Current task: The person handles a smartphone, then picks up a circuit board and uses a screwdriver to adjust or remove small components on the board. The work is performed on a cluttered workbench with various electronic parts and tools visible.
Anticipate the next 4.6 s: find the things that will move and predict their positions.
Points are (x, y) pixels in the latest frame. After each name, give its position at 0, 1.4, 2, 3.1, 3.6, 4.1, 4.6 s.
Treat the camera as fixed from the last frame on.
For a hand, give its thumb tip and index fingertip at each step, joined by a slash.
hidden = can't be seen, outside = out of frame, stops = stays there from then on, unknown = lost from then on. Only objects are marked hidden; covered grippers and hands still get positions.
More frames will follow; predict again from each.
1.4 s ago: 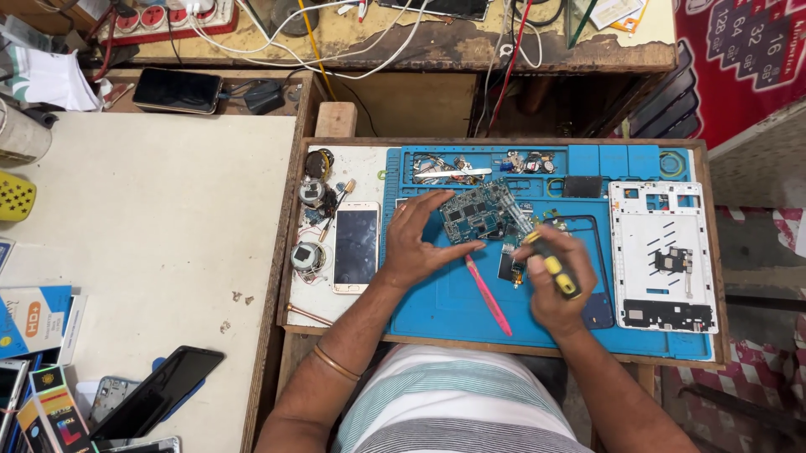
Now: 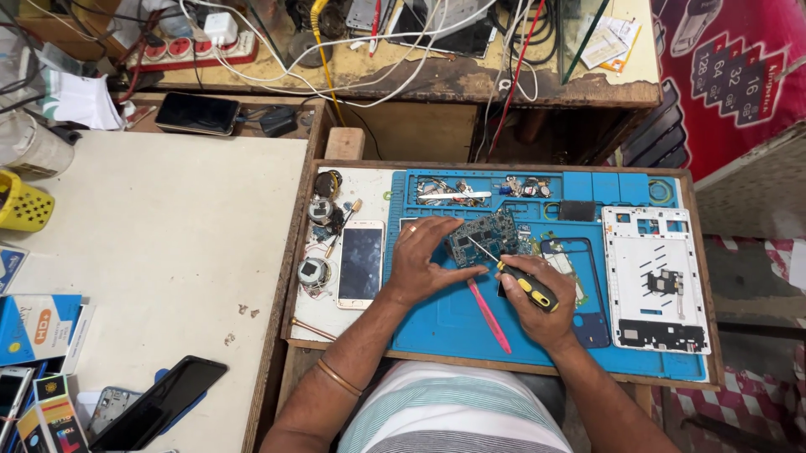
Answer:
blue-green circuit board: (482, 239) (482, 234) (479, 233) (493, 254) (497, 254) (497, 251) (485, 235)
yellow and black screwdriver: (514, 274) (508, 281) (527, 266) (547, 249) stops
left hand: (481, 274)/(460, 222) (479, 266)/(457, 217) (479, 269)/(455, 215) (485, 294)/(470, 228) (484, 293)/(470, 230) (481, 286)/(471, 221) (459, 245)/(462, 210)
right hand: (505, 278)/(506, 258) (495, 285)/(496, 264) (517, 270)/(521, 250) (530, 253)/(539, 235) (535, 251)/(543, 235) (534, 251)/(541, 236) (530, 254)/(536, 239)

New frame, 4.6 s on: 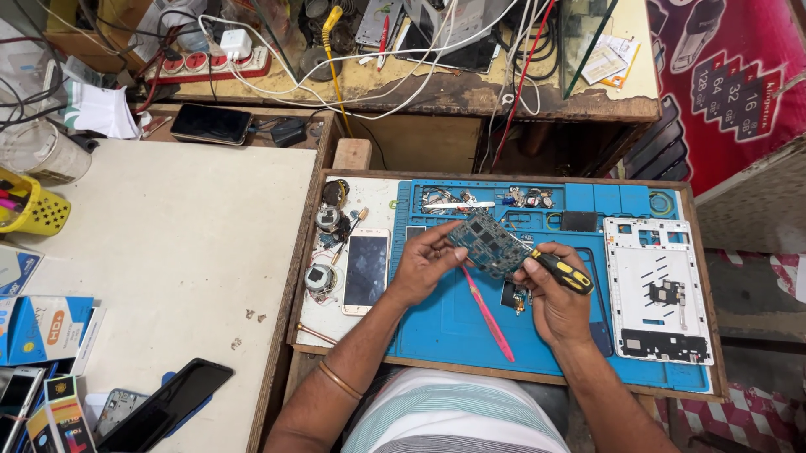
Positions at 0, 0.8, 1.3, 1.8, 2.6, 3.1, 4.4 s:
blue-green circuit board: (489, 244) (484, 259) (489, 257) (489, 256) (482, 263) (484, 262) (490, 260)
yellow and black screwdriver: (549, 262) (525, 284) (533, 280) (535, 278) (525, 285) (529, 284) (532, 281)
left hand: (463, 254)/(466, 219) (479, 280)/(470, 228) (487, 307)/(471, 221) (482, 303)/(469, 220) (484, 306)/(469, 224) (488, 307)/(470, 224) (491, 306)/(459, 215)
right hand: (532, 263)/(539, 248) (502, 283)/(500, 275) (508, 278)/(504, 273) (514, 273)/(507, 273) (501, 284)/(499, 285) (504, 281)/(501, 280) (507, 280)/(503, 282)

